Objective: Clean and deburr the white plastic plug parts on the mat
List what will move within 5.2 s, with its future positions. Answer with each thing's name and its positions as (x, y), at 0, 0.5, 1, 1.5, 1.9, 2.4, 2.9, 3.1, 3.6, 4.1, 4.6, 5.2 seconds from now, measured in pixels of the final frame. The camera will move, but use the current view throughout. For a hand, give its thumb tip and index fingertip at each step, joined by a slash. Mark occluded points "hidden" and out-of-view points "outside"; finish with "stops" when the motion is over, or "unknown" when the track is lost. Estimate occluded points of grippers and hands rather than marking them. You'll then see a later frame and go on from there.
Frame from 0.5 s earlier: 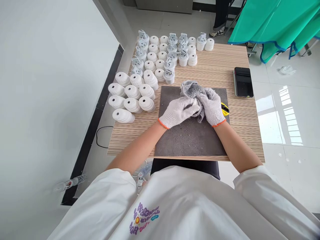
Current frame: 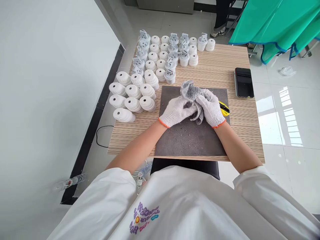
left hand: (196, 106)/(192, 105) (194, 105)/(195, 103) (196, 108)/(194, 105) (193, 108)/(195, 99) (197, 107)/(195, 104) (194, 108)/(192, 107) (198, 106)/(190, 112) (196, 105)/(190, 110) (198, 107)/(190, 112) (197, 108)/(195, 102) (195, 105)/(192, 108) (198, 105)/(194, 110)
right hand: (194, 94)/(193, 94) (194, 95)/(192, 89) (196, 92)/(196, 90) (190, 101)/(191, 91) (191, 98)/(193, 96) (191, 99)/(190, 93) (195, 93)/(193, 93) (193, 97)/(192, 92) (194, 93)/(195, 95) (191, 98)/(193, 97) (194, 96)/(192, 89) (196, 92)/(196, 91)

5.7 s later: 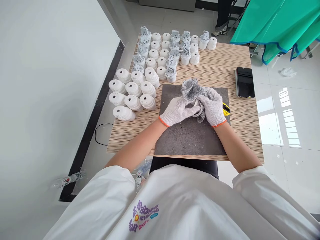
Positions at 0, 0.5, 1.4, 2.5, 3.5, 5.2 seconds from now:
gray cleaning cloth: (194, 93) (194, 93) (191, 96) (198, 99) (194, 101) (203, 95)
left hand: (199, 106)/(193, 106) (197, 104)/(191, 108) (194, 107)/(195, 99) (196, 103)/(197, 100) unknown
right hand: (194, 92)/(196, 91) (194, 95)/(193, 90) (191, 100)/(192, 92) (201, 94)/(210, 102) (193, 95)/(195, 95) (200, 91)/(204, 101)

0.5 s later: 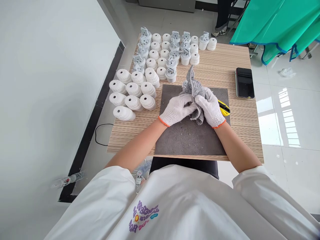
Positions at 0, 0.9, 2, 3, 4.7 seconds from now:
gray cleaning cloth: (194, 93) (191, 96) (199, 99) (194, 101) (203, 95)
left hand: (197, 104)/(191, 108) (194, 107)/(195, 99) (196, 103)/(197, 100) unknown
right hand: (194, 95)/(193, 90) (191, 100)/(192, 92) (201, 94)/(210, 102) (193, 95)/(195, 95) (200, 92)/(204, 101)

